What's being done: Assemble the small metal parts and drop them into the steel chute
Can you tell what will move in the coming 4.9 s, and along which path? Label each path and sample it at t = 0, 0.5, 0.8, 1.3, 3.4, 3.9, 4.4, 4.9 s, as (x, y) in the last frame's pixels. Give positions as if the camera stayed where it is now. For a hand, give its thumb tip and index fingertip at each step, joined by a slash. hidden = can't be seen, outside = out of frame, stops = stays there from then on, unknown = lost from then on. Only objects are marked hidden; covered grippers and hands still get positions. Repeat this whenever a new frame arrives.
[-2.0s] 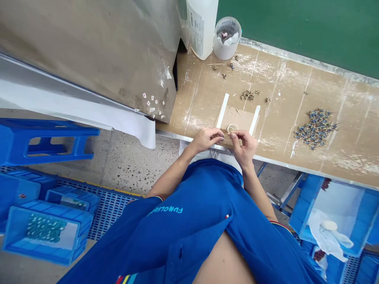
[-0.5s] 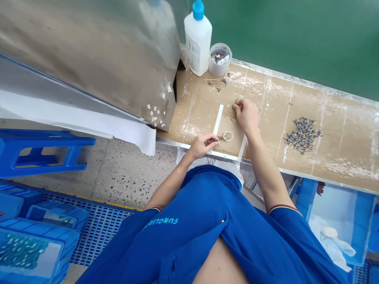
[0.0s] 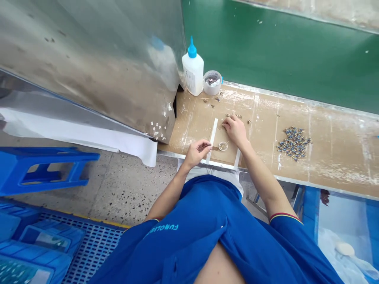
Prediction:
small metal stud: (211, 147) (218, 148) (223, 167) (222, 189) hidden hidden hidden hidden
small brass bell-shaped part: (223, 124) (226, 145) (229, 170) (226, 192) hidden hidden hidden hidden
left hand: (213, 147)/(210, 148) (218, 151)/(219, 150) (226, 170)/(225, 165) (222, 191)/(221, 190) unknown
right hand: (224, 124)/(223, 126) (225, 143)/(228, 142) (231, 172)/(227, 164) (224, 195)/(227, 195) (296, 159)/(294, 156) (291, 157)/(293, 157) (289, 154)/(292, 158) (287, 155)/(290, 159)

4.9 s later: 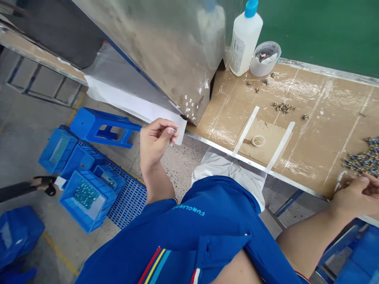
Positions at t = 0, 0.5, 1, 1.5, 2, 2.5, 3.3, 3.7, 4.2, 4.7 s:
thin glue applicator stick: hidden hidden (264, 141) (260, 137) (260, 141) (252, 143) (269, 138) (260, 139) hidden hidden
small metal stud: (176, 133) (237, 140) (246, 146) stops
small brass bell-shaped part: hidden hidden hidden hidden hidden hidden hidden hidden (278, 111) (292, 126)
left hand: (176, 125)/(177, 127) (242, 140)/(239, 139) (249, 147)/(243, 147) (247, 148)/(243, 148) (249, 148)/(244, 148) (249, 148)/(244, 148) (248, 147)/(242, 148) (247, 144)/(243, 146) (246, 144)/(243, 145) (246, 146)/(245, 147)
right hand: (359, 172)/(363, 180) (362, 177)/(363, 177) (267, 142)/(268, 137) (264, 135)/(259, 139) (267, 139)/(262, 142) (257, 141)/(253, 144) (276, 138)/(271, 140) (265, 138)/(262, 137) (278, 108)/(283, 111) (292, 123)/(288, 128)

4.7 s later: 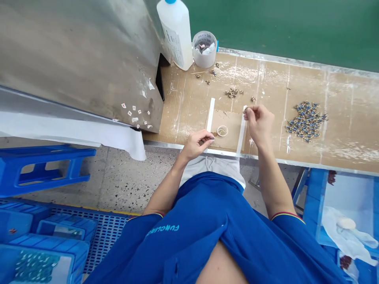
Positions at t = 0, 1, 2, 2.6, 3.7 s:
small brass bell-shaped part: (245, 111) (221, 143) (217, 141) stops
right hand: (244, 109)/(243, 114) (220, 141)/(219, 143) (218, 140)/(216, 141) (217, 141)/(219, 146) (215, 143)/(217, 146)

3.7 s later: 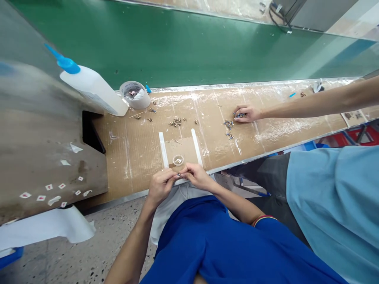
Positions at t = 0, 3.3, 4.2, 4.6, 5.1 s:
small metal stud: hidden (129, 207) (176, 174) stops
left hand: (176, 173)/(179, 180) (123, 204)/(121, 204) (177, 176)/(179, 175) stops
right hand: (178, 175)/(181, 177) (233, 139)/(229, 139) (179, 159)/(180, 159) (181, 157)/(180, 161) (184, 164)/(184, 165)

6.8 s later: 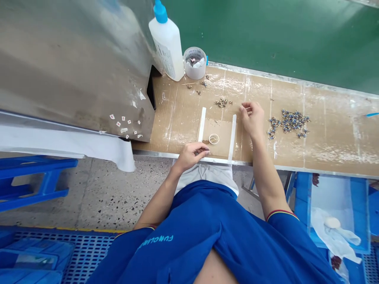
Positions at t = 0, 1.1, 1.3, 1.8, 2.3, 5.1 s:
small brass bell-shaped part: (242, 108) (218, 150) (214, 152) (213, 153) (212, 155) hidden
right hand: (241, 106)/(240, 106) (218, 150)/(218, 149) (215, 151)/(216, 150) (213, 153)/(215, 154) (211, 156)/(215, 159) (292, 140)/(293, 139)

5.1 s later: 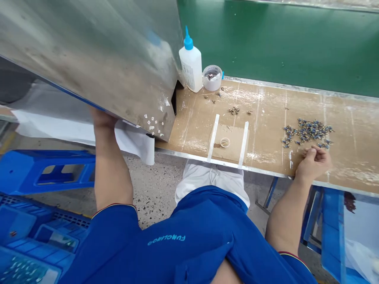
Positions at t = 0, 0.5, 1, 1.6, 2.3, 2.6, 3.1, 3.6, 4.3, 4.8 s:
small metal stud: hidden hidden (111, 134) (209, 153) (220, 151) stops
right hand: (311, 150)/(311, 148) (311, 151)/(311, 149) (310, 144)/(313, 152) (310, 144)/(308, 152) (227, 141)/(225, 142) (228, 138)/(226, 142) (230, 142)/(228, 145) (227, 143)/(225, 147) stops

